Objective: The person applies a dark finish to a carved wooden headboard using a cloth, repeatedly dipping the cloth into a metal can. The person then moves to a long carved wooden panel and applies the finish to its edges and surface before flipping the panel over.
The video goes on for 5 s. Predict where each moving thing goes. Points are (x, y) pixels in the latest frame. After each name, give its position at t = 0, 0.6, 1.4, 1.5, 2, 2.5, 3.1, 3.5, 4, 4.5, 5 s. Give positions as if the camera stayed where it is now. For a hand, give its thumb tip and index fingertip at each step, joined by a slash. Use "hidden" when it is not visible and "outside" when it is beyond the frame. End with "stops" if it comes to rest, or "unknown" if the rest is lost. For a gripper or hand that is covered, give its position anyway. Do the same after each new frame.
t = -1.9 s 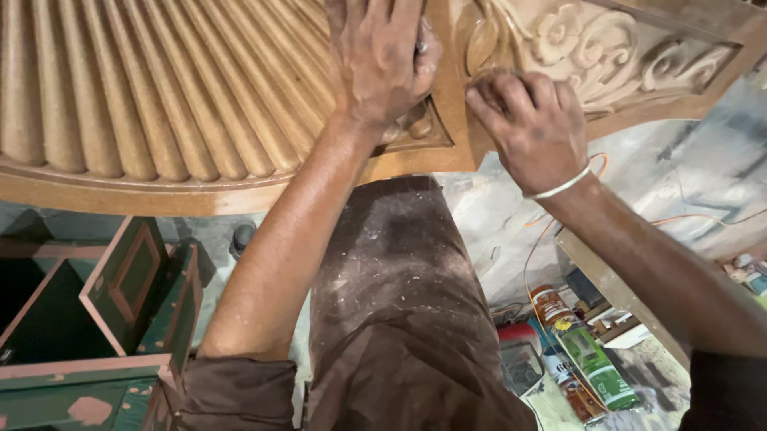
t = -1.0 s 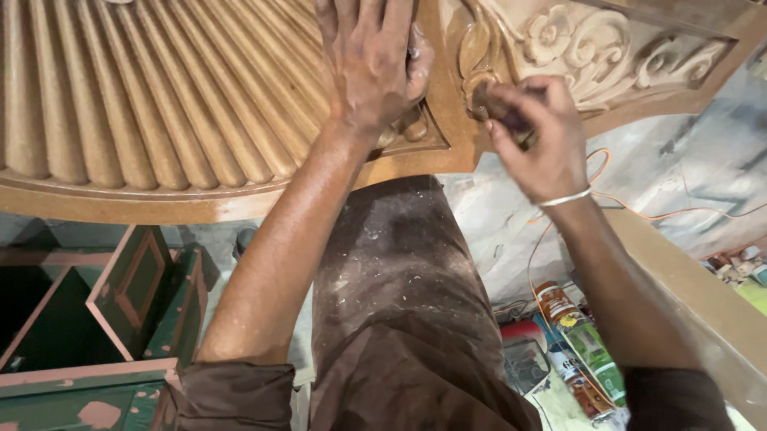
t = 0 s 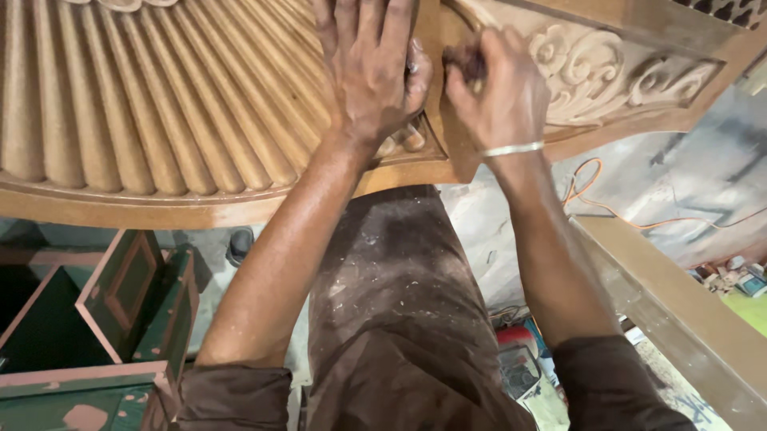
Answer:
stained brown and teal cloth: (467, 62) (484, 14) (479, 10) (495, 15) (444, 8) (484, 24) (504, 34) (539, 34) (523, 43) (551, 42) (549, 40)
left hand: (412, 49)/outside (408, 55)/outside (409, 69)/outside (408, 66)/outside (411, 64)/outside (410, 67)/outside (411, 67)/outside (425, 86)/(444, 13) (425, 85)/(435, 13) (419, 83)/(440, 17) (426, 86)/(443, 15)
right hand: (447, 58)/(468, 43) (487, 28)/(490, 5) (482, 25)/outside (487, 20)/outside (447, 11)/(467, 4) (487, 49)/(500, 26) (491, 43)/(512, 33) (525, 33)/(567, 10) (520, 48)/(541, 22) (530, 71)/(522, 58) (562, 57)/(571, 45)

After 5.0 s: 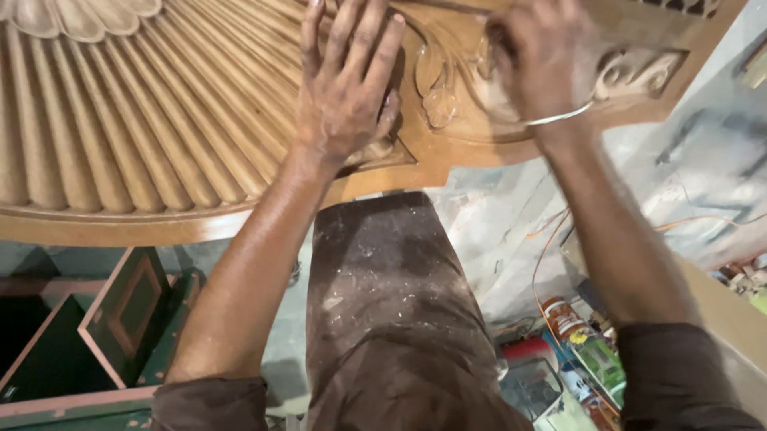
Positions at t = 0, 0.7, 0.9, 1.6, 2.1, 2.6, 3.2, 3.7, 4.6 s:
stained brown and teal cloth: (500, 38) (478, 24) (488, 31) (475, 32) (563, 27) (526, 23) (500, 133) (482, 130) (471, 93)
left hand: (386, 91)/(390, 22) (381, 89)/(385, 20) (383, 87)/(383, 20) (379, 75)/(382, 6) (370, 72)/outside (351, 63)/outside (364, 60)/outside (386, 79)/(379, 19) unknown
right hand: (515, 54)/(520, 41) (484, 31)/(498, 6) (480, 46)/(476, 17) (468, 76)/(478, 9) (544, 76)/outside (533, 55)/(521, 8) (506, 176)/(483, 149) (478, 148)/(479, 105) (481, 112)/(501, 68)

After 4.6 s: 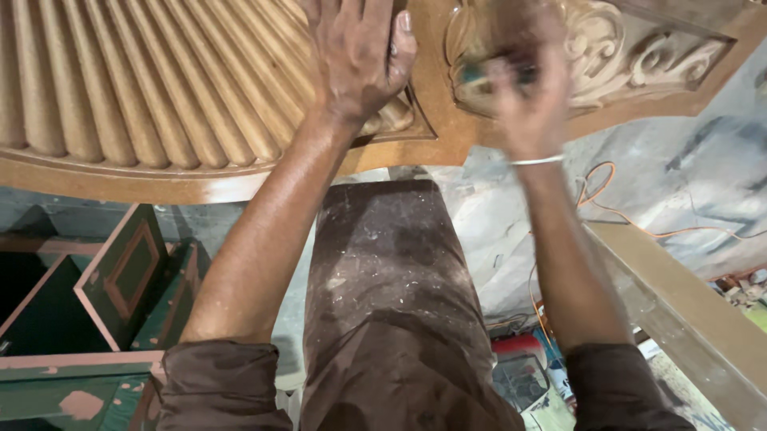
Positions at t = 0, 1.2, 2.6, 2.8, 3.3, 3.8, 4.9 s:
stained brown and teal cloth: (503, 60) outside outside (702, 45) outside outside outside
right hand: (511, 82)/(540, 31) (464, 26)/outside (543, 14)/outside (738, 47)/(712, 1) outside outside outside

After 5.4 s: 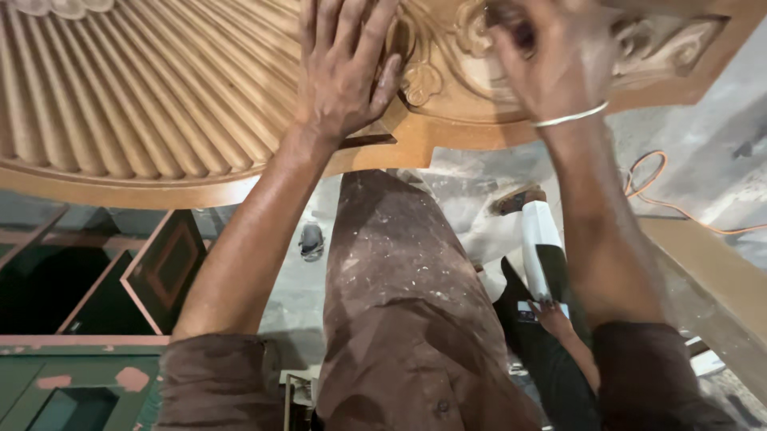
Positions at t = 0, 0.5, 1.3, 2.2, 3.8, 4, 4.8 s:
stained brown and teal cloth: (511, 26) (495, 41) (483, 82) (520, 82) (531, 45) (519, 46) hidden
right hand: (493, 44)/(505, 16) (506, 78)/(490, 45) (471, 92)/(470, 55) (518, 109)/(514, 77) (555, 59)/(535, 32) (562, 56)/(542, 27) (534, 34)/(552, 19)

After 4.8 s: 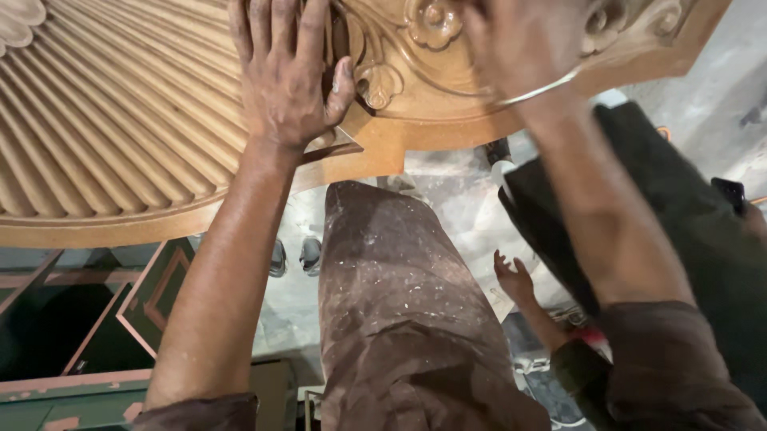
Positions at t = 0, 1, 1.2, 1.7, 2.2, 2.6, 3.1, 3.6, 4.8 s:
stained brown and teal cloth: hidden (492, 28) (496, 16) (504, 61) (508, 36) (472, 39) (462, 13) (433, 1) (442, 47)
left hand: (343, 61)/outside (337, 65)/outside (346, 69)/(325, 1) (361, 82)/(347, 11) (353, 72)/(332, 0) (351, 71)/outside (350, 66)/outside (351, 62)/outside (340, 59)/outside
right hand: (490, 20)/(507, 2) (501, 33)/(505, 8) (502, 33)/(498, 17) (498, 66)/(498, 54) (506, 70)/(505, 40) (471, 55)/(478, 8) (448, 27)/outside (454, 37)/outside (459, 75)/(455, 33)

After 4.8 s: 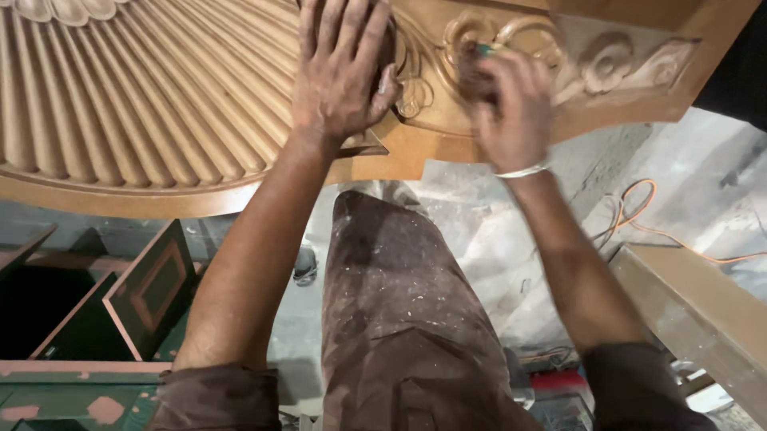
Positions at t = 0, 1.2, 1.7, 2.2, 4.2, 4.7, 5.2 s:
stained brown and teal cloth: (477, 72) (519, 115) (537, 100) (549, 95) hidden hidden (528, 48)
left hand: (387, 70)/(377, 6) (383, 70)/(373, 11) (384, 72)/(378, 12) (382, 78)/(371, 30) (402, 72)/(399, 13) (399, 71)/(395, 16) (397, 74)/(393, 17)
right hand: (488, 98)/(490, 61) (542, 117)/(526, 92) (543, 114)/(531, 99) (545, 132)/(538, 109) (539, 82)/(551, 55) unknown

